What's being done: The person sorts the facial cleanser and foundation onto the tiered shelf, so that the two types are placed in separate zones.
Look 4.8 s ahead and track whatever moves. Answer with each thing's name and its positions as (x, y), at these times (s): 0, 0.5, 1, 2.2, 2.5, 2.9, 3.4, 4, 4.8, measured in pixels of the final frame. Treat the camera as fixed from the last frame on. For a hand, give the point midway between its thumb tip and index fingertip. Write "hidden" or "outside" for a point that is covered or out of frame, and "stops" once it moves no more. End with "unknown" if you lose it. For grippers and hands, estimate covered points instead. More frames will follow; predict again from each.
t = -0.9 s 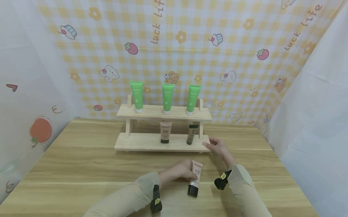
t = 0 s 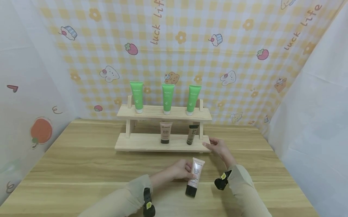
light pink BB cream tube with black cap: (195, 177) (188, 172) (184, 169) (168, 162) (164, 159) (158, 154) (152, 150) (145, 141) (141, 132)
left hand: (193, 176) (186, 170) (181, 166) (166, 159) (163, 157) (156, 153) (150, 147) (143, 139) (139, 130)

